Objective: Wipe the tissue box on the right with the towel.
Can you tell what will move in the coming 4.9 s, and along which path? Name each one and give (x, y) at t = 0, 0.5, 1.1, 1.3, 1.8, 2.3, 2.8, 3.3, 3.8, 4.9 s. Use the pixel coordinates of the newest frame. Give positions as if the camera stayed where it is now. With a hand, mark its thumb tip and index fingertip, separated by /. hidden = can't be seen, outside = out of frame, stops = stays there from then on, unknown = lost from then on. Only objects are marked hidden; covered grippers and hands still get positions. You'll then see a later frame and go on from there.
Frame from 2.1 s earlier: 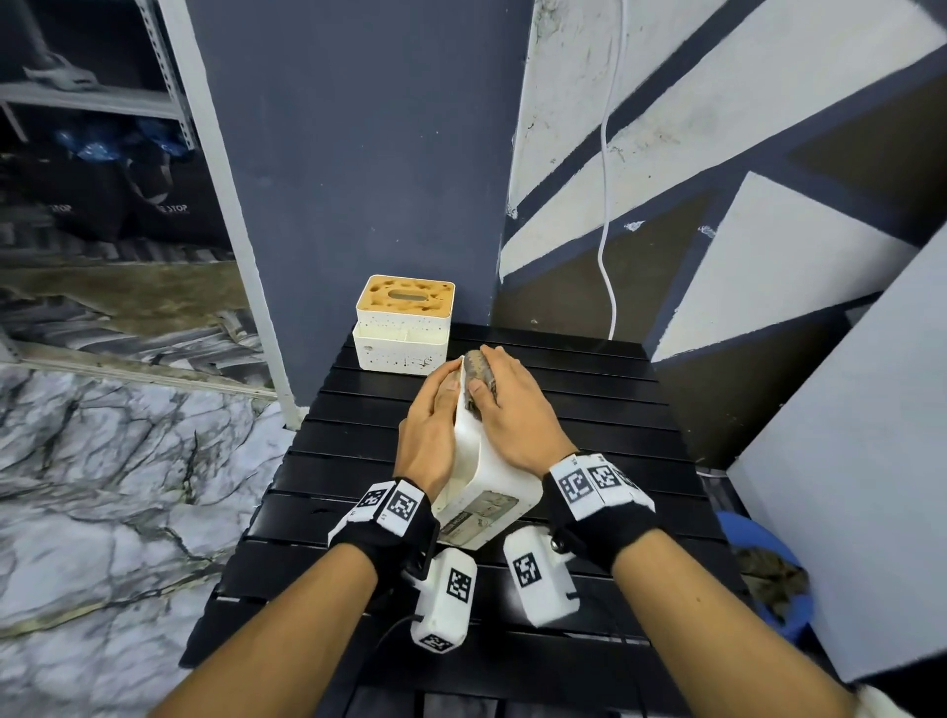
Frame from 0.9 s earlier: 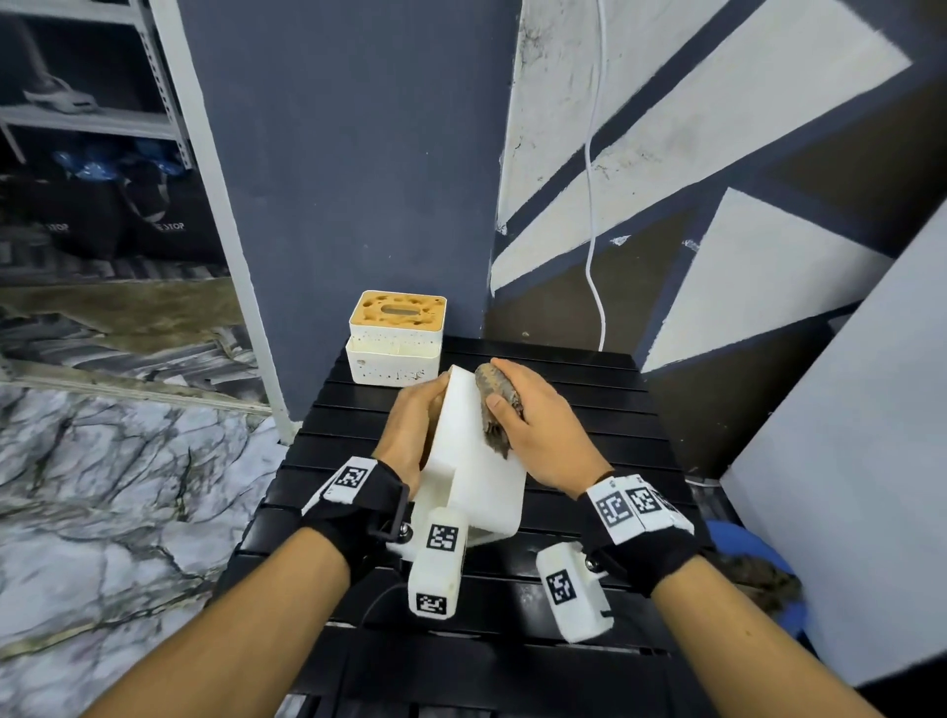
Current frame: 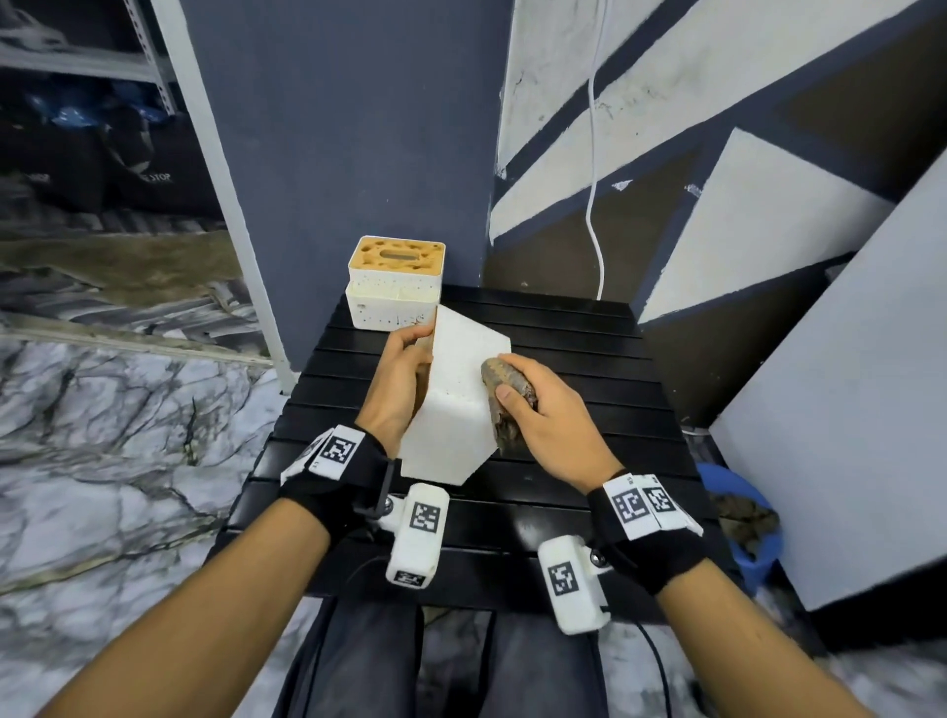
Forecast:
white tissue box with wooden lid: (453, 395) (449, 398) (458, 398) (455, 397) (457, 400) (458, 403) (453, 403) (463, 396) (473, 404) (463, 399)
grey-brown towel: (506, 397) (487, 407) (496, 364) (489, 404) (498, 366) (479, 330) (463, 394) (468, 404) (484, 332) (479, 394)
left hand: (428, 352)/(437, 332) (427, 333)/(436, 320) (438, 329)/(451, 313) (437, 330)/(447, 313) (435, 329)/(448, 313) (435, 332)/(447, 314) (432, 335)/(446, 313) (448, 330)/(464, 311) (451, 329)/(468, 310) (443, 328)/(460, 313)
right hand: (502, 383)/(500, 353) (482, 409)/(494, 366) (495, 362)/(500, 332) (485, 404)/(491, 362) (497, 362)/(500, 332) (477, 332)/(480, 309) (460, 388)/(461, 353) (464, 403)/(475, 354) (479, 333)/(487, 306) (473, 393)/(479, 346)

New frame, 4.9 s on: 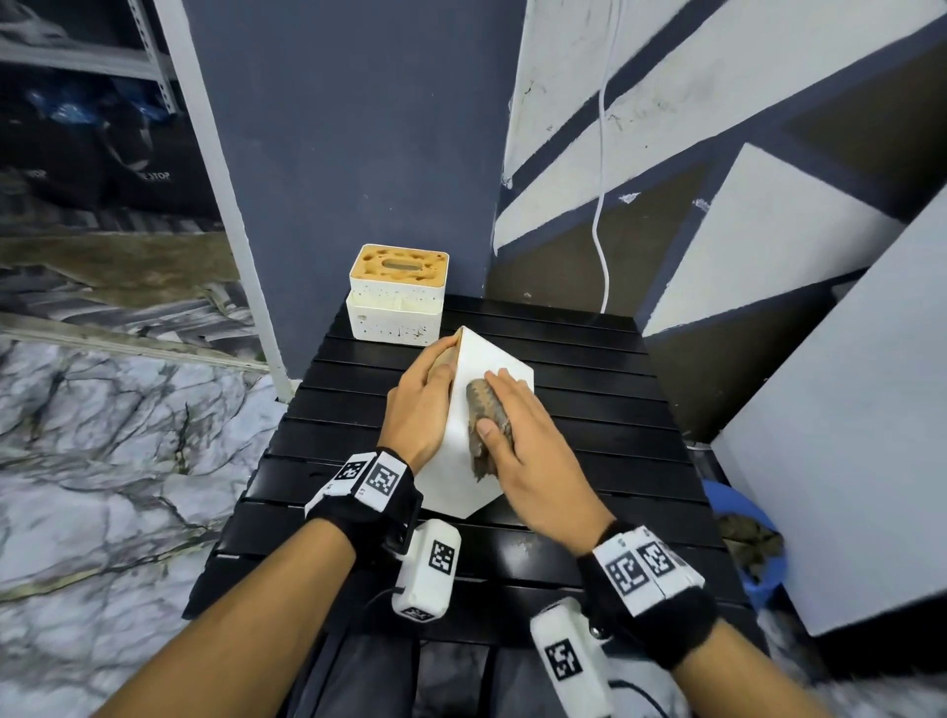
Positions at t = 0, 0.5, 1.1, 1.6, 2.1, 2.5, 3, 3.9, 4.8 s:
white tissue box with wooden lid: (468, 423) (469, 423) (468, 407) (452, 432) (445, 435) (451, 437) (443, 437) (456, 440) (461, 438)
grey-brown towel: (485, 420) (521, 373) (533, 356) (517, 422) (491, 435) (489, 363) (482, 376) (483, 358) (471, 439)
left hand: (449, 349)/(466, 334) (447, 359)/(463, 352) (444, 329)/(447, 320) (430, 361)/(438, 357) (417, 362)/(427, 367) (418, 362)/(427, 368) (414, 365)/(427, 366) (432, 361)/(442, 365) (440, 363)/(454, 364)
right hand: (480, 420)/(486, 370) (518, 372)/(523, 338) (529, 346)/(526, 319) (507, 415)/(509, 381) (487, 436)/(496, 390) (489, 363)/(493, 336) (481, 378)/(483, 346) (482, 361)/(487, 329) (466, 441)/(463, 389)

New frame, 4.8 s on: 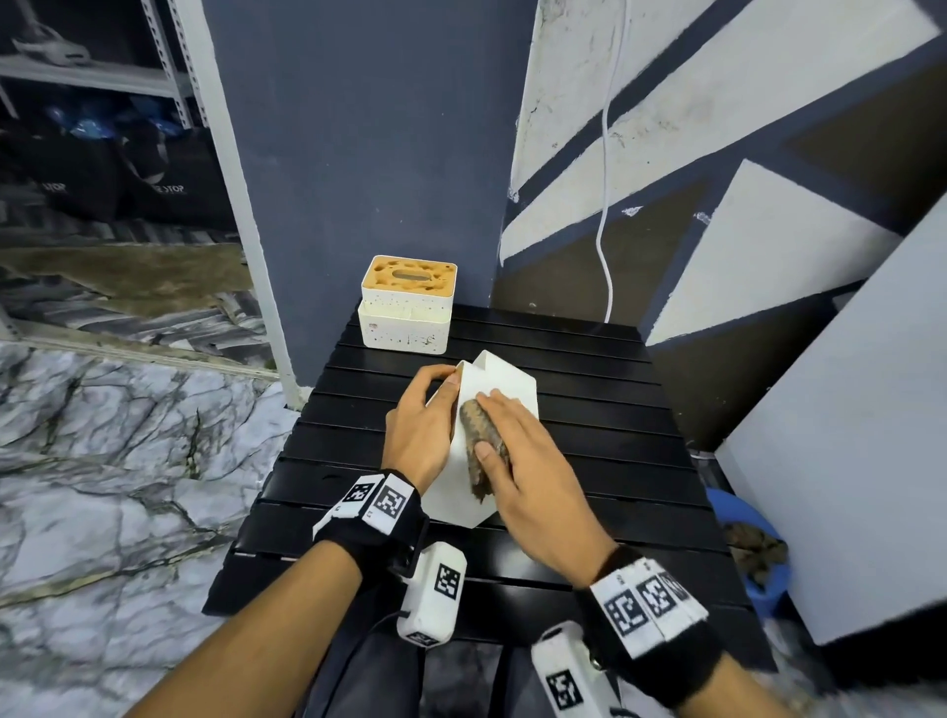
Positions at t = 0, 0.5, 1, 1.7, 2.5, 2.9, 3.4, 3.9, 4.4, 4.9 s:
white tissue box with wooden lid: (471, 440) (471, 442) (481, 453) (471, 450) (477, 414) (469, 432) (442, 438) (445, 442) (452, 439) (461, 440)
grey-brown towel: (481, 440) (481, 423) (492, 371) (488, 371) (541, 351) (542, 396) (514, 421) (506, 448) (493, 415) (506, 413)
left hand: (451, 368)/(464, 370) (450, 370)/(463, 369) (459, 369)/(470, 370) (453, 375)/(457, 374) (449, 366)/(447, 362) (437, 383)/(444, 370) (417, 389)/(429, 381) (410, 386)/(420, 393) (417, 375)/(430, 367) (429, 373)/(442, 368)
right hand: (477, 442)/(474, 393) (479, 425)/(478, 380) (490, 375)/(492, 342) (485, 365)/(482, 333) (537, 337)/(528, 318) (538, 380)/(526, 360) (507, 413)/(509, 379) (495, 447)/(501, 403) (492, 406)/(496, 371) (501, 421)/(507, 378)

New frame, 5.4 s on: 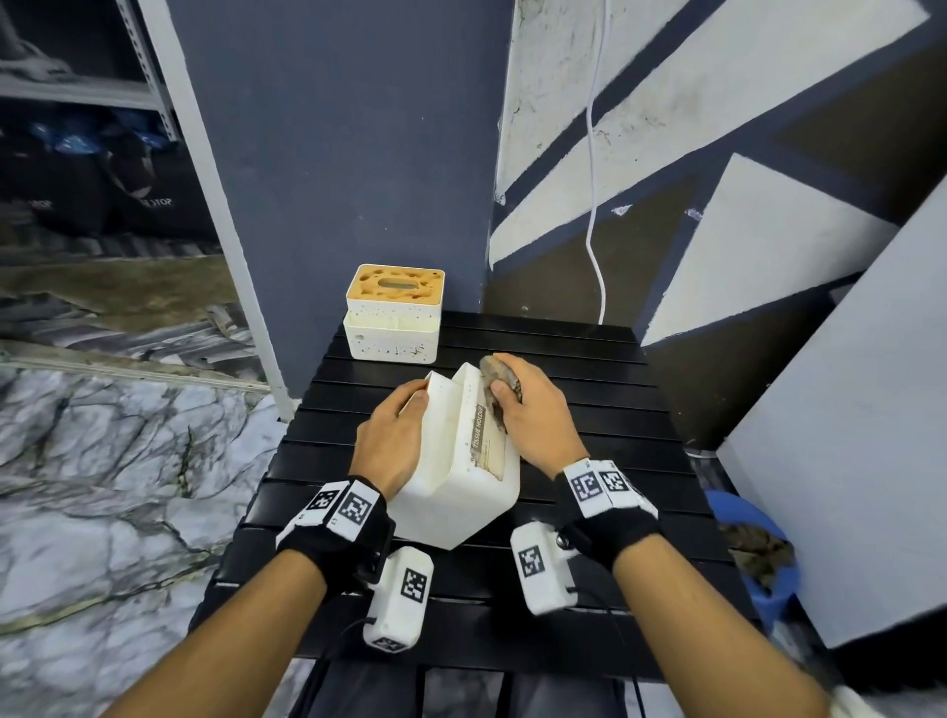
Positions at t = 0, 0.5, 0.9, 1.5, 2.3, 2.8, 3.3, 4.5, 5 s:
white tissue box with wooden lid: (454, 459) (457, 457) (435, 458) (432, 465) (449, 464) (467, 468) (465, 467) (456, 468) (446, 477)
grey-brown towel: (499, 379) (502, 397) (469, 453) (446, 404) (486, 438) (504, 379) (505, 383) (496, 468) (509, 434)
left hand: (416, 386)/(432, 376) (420, 387)/(432, 376) (399, 394)/(416, 385) (392, 398)/(409, 387) (414, 395)/(432, 385) (432, 392)/(449, 385) (430, 392)/(445, 385) (411, 404)/(427, 393) (370, 425)/(368, 416)
right hand: (497, 380)/(494, 355) (502, 400)/(495, 372) (467, 449)/(455, 412) (444, 397)/(436, 371) (483, 438)/(473, 396) (499, 371)/(487, 353) (501, 370)/(487, 356) (454, 491)/(484, 426) (506, 476)/(473, 419)

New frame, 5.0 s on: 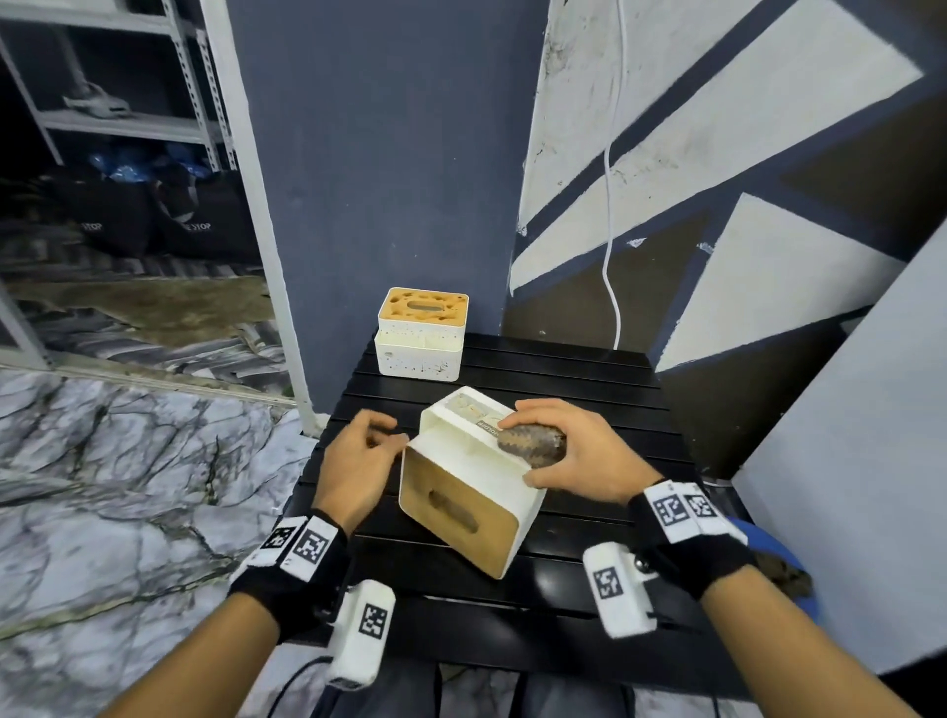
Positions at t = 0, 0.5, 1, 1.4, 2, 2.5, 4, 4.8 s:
white tissue box with wooden lid: (472, 481) (503, 475) (509, 468) stops
grey-brown towel: (531, 443) (556, 429) (601, 447) (568, 442) (548, 448) (549, 444) (538, 455) (541, 454)
left hand: (403, 432)/(401, 424) (482, 508)/(499, 412) (506, 492)/(498, 407) (509, 494)/(491, 410) (511, 496)/(493, 417) (517, 496)/(495, 418) stops
right hand: (528, 481)/(498, 428) (564, 459)/(523, 415) (575, 459)/(592, 419) (561, 452)/(561, 418) (551, 458)/(552, 424) (542, 449)/(544, 419) (531, 464)/(532, 429) (534, 462)/(533, 441)

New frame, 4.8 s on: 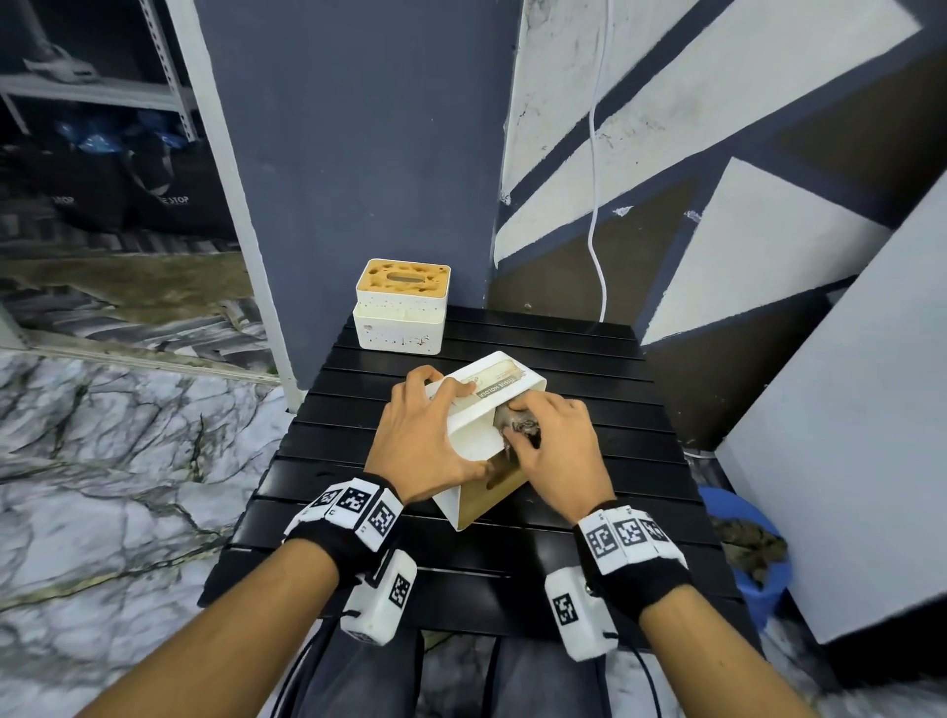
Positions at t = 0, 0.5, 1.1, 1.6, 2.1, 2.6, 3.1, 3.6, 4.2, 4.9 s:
grey-brown towel: (516, 423) (476, 455) (475, 452) (470, 464) (476, 453) (488, 458) (524, 416) (532, 413) (528, 416) (563, 412)
left hand: (494, 463)/(467, 388) (473, 400)/(472, 367) (466, 399)/(470, 367) (463, 398)/(468, 366) (463, 398)/(468, 369) (464, 402)/(470, 374) (463, 402)/(468, 372) (463, 401)/(464, 369) (468, 403)/(465, 369) (432, 388)/(435, 380)
right hand: (509, 431)/(508, 411) (470, 482)/(465, 438) (476, 466)/(470, 429) (477, 487)/(465, 445) (488, 477)/(475, 437) (497, 479)/(487, 437) (521, 402)/(530, 390) (528, 404)/(534, 382) (518, 411)/(529, 393) (552, 417)/(561, 368)

